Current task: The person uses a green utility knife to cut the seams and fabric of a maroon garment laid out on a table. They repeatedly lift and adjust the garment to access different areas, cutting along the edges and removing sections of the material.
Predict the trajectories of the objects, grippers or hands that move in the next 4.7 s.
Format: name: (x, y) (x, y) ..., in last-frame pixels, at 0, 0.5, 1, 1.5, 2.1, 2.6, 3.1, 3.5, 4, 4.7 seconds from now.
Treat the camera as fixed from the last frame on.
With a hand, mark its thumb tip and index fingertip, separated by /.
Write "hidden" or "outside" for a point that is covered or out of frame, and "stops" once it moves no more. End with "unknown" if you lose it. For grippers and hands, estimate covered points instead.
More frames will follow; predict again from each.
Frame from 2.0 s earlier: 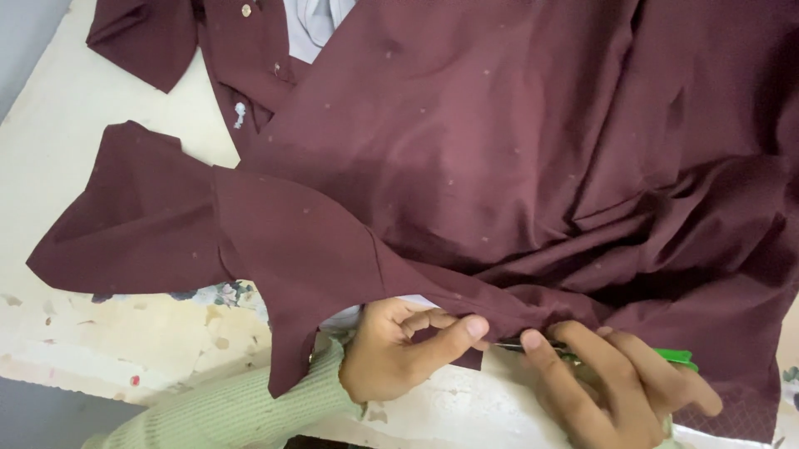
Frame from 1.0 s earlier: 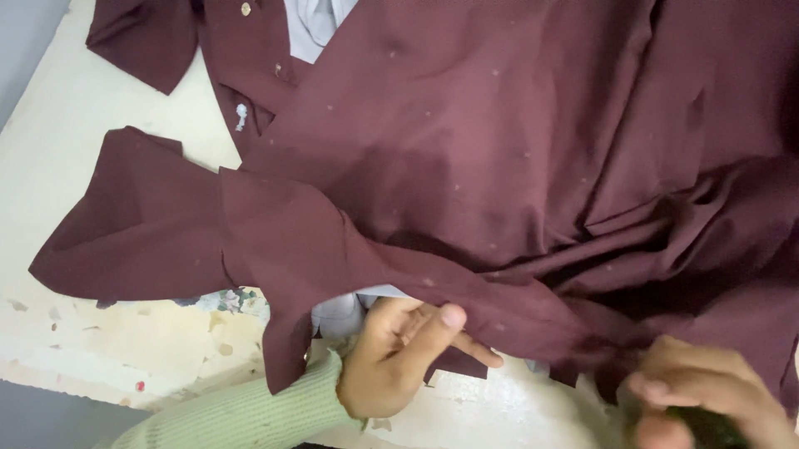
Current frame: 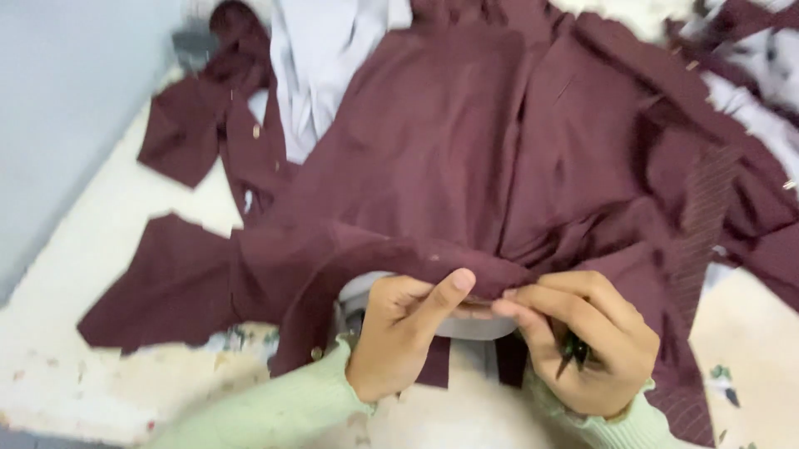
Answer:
green thread snips: (573, 349) (656, 313) (556, 303) (545, 302) (633, 361) (555, 379) (659, 388) (708, 308) (609, 281) (511, 310)
maroon garment with grey lining: (449, 212) (448, 201) (431, 199) (425, 201) (421, 200) (419, 214) (453, 228) (455, 215) (440, 199) (418, 226)
left hand: (469, 276)/(493, 303) (439, 248)/(490, 276) (453, 268)/(504, 289) (462, 267)/(506, 291) (458, 273)/(459, 305) (458, 338)/(450, 313) (501, 318)/(450, 362) (490, 306)/(459, 332) (452, 263)/(470, 279) (433, 296)/(438, 297)
right hand: (505, 307)/(518, 292) (625, 316)/(624, 282) (554, 282)/(547, 283) (547, 288)/(541, 286) (560, 359)/(585, 295) (487, 332)/(485, 331) (576, 346)/(555, 361) (690, 266)/(659, 267) (554, 233)/(551, 234) (471, 289)/(472, 293)

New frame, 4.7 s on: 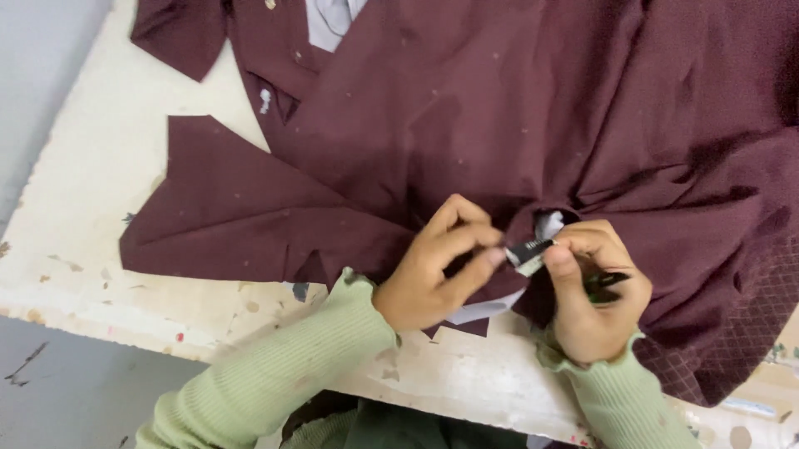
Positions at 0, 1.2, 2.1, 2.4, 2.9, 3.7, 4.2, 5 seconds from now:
green thread snips: (602, 282) (528, 287) (548, 168) (540, 182) (543, 185) (528, 205) (524, 221) (586, 219)
maroon garment with grey lining: (487, 150) (451, 191) (485, 123) (481, 125) (473, 127) (453, 129) (451, 133) (480, 121)
left hand: (497, 252)/(501, 251) (488, 311)/(472, 291) (493, 206)/(494, 189) (491, 216)/(486, 197) (490, 220)/(484, 200) (484, 218)/(481, 195) (487, 223)/(482, 197) (466, 193)/(477, 201)
right hand: (549, 245)/(546, 248) (511, 293)/(501, 281) (539, 161)/(532, 154) (534, 176)/(521, 176) (536, 185)/(528, 182) (523, 201)/(526, 192) (483, 213)/(517, 177) (546, 173)/(542, 191)

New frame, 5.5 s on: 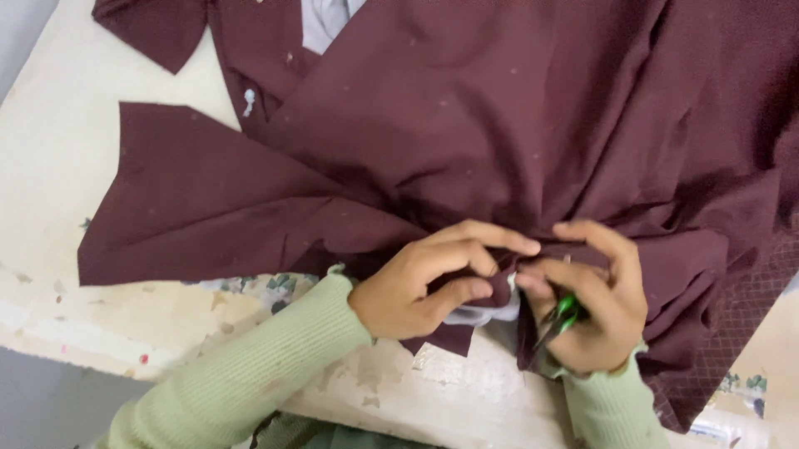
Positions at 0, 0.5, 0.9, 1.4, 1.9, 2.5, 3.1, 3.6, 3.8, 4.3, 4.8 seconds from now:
green thread snips: (562, 314) (530, 377) (529, 378) (574, 323) (546, 374) (585, 321) (639, 333) (594, 326) (591, 324) (630, 363) (608, 326)
maroon garment with grey lining: (499, 156) (500, 160) (494, 146) (488, 162) (494, 168) (478, 167) (487, 173) (496, 165) (492, 161) (495, 170) (483, 162)
left hand: (492, 282)/(490, 292) (495, 294)/(502, 291) (493, 297)/(486, 283) (480, 279)/(481, 262) (498, 297)/(503, 284) (489, 297)/(496, 283) (497, 313)/(503, 299) (485, 313)/(463, 294) (485, 293)/(491, 266) (494, 303)/(491, 285) (460, 319)/(449, 338)
right hand: (528, 281)/(530, 267) (524, 316)/(537, 313) (528, 324)/(508, 293) (541, 299)/(526, 277) (504, 305)/(527, 294) (596, 324)/(591, 283) (566, 350)/(594, 285) (578, 316)/(591, 254) (524, 295)/(541, 276) (586, 334)/(557, 324) (640, 351)/(593, 290)

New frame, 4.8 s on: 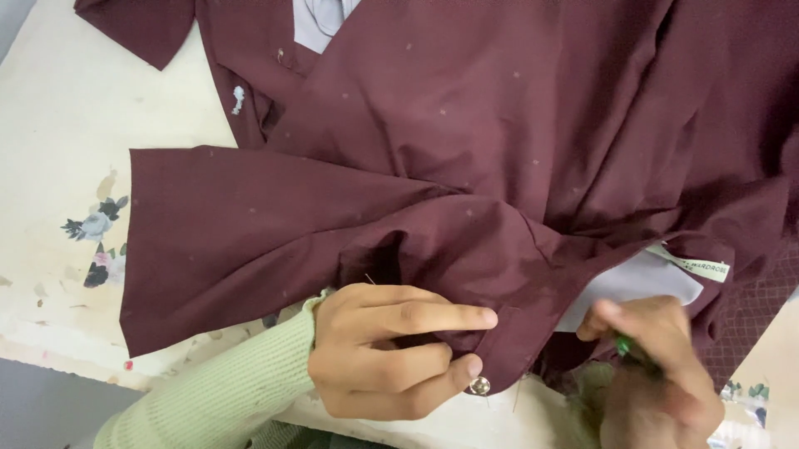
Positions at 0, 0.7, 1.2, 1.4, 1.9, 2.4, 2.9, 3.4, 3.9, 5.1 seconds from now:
green thread snips: (628, 349) (615, 403) (671, 416) (619, 374) (602, 370) (619, 402) (562, 392) (633, 393) (564, 406) (552, 353)
maroon garment with grey lining: (499, 175) (495, 178) (470, 182) (484, 183) (479, 183) (475, 189) (454, 192) (480, 189) (483, 189) (475, 193)
left hand: (472, 350)/(459, 369) (483, 360)/(441, 385) (455, 362)/(415, 390) (454, 362)/(429, 389) (456, 369)/(421, 394) (444, 359)/(431, 382) (429, 362)/(427, 379) (467, 374)/(500, 341) (487, 353)/(483, 340) (484, 376)/(497, 361)
right hand: (665, 381)/(611, 308) (572, 390)/(552, 361) (668, 397)/(659, 384) (605, 352)/(608, 320) (566, 355)/(568, 346) (611, 374)/(646, 371) (583, 397)/(574, 374) (557, 364)/(557, 353) (520, 366)/(527, 354) (544, 368)/(542, 334)

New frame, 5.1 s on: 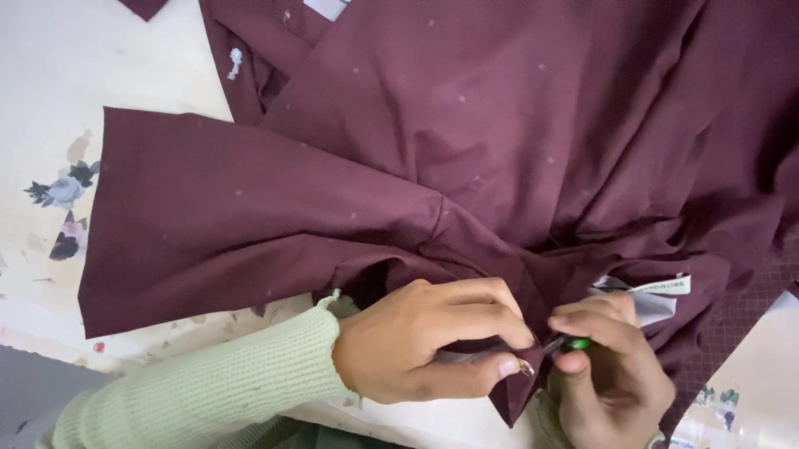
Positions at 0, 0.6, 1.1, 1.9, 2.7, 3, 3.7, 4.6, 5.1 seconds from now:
green thread snips: (572, 343) (618, 379) (581, 353) (600, 337) (596, 400) (632, 409) (699, 425) (642, 370) (601, 392)
maroon garment with grey lining: (512, 175) (483, 162) (500, 152) (512, 171) (515, 174) (507, 173) stops
left hand: (511, 364)/(522, 349) (503, 360)/(493, 328) (495, 351)/(506, 354) (511, 330)/(526, 337) (519, 334)/(519, 325) (518, 328)/(518, 330) (497, 290)/(498, 293) (507, 408)/(511, 407) (512, 396)/(482, 399)
right hand: (565, 357)/(560, 324) (604, 374)/(588, 322) (545, 347)/(539, 332) (610, 365)/(596, 311) (540, 383)/(587, 342) (627, 412)/(597, 396) (699, 392)/(677, 363) (629, 386)/(635, 336) (612, 398)/(592, 365)

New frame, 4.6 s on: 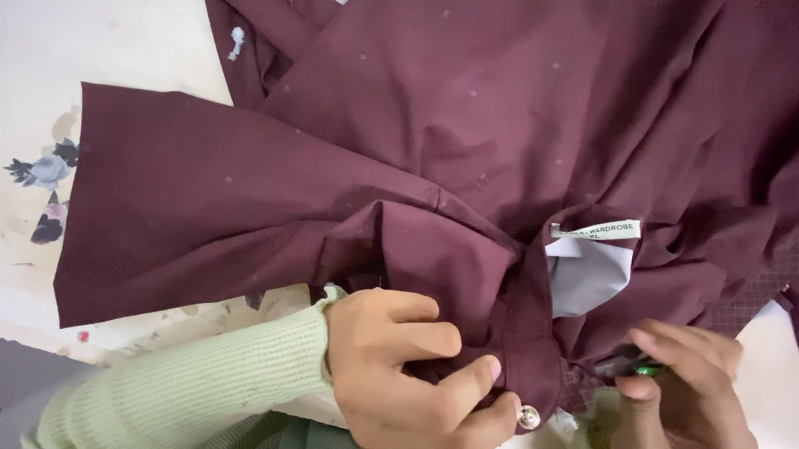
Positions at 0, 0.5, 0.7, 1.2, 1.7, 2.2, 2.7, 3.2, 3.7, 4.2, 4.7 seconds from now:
green thread snips: (637, 367) (596, 387) (602, 378) (599, 381) (614, 395) (635, 421) (612, 368) (731, 372) (724, 296) (679, 343) (649, 337)
maroon garment with grey lining: (512, 168) (511, 168) (513, 171) (515, 173) (514, 172) (509, 169) (511, 171) (522, 167) (623, 128) (628, 115) (626, 141)
left hand: (511, 400)/(515, 400) (515, 388)/(485, 391) (517, 396)/(482, 389) (519, 400)/(482, 397) (507, 401)/(492, 407) (523, 352)/(438, 365) (525, 347)/(440, 356) (405, 139)/(394, 172) outside (533, 216)/(518, 217) (538, 250)/(489, 282)
right hand: (624, 382)/(631, 334) (607, 393)/(587, 360) (602, 395)/(584, 350) (596, 392)/(572, 364) (615, 402)/(592, 368) (678, 440)/(625, 388) (610, 359)/(587, 347) (687, 350)/(709, 321) (694, 249)/(703, 250) (653, 297)/(653, 301) (602, 290)/(593, 281)

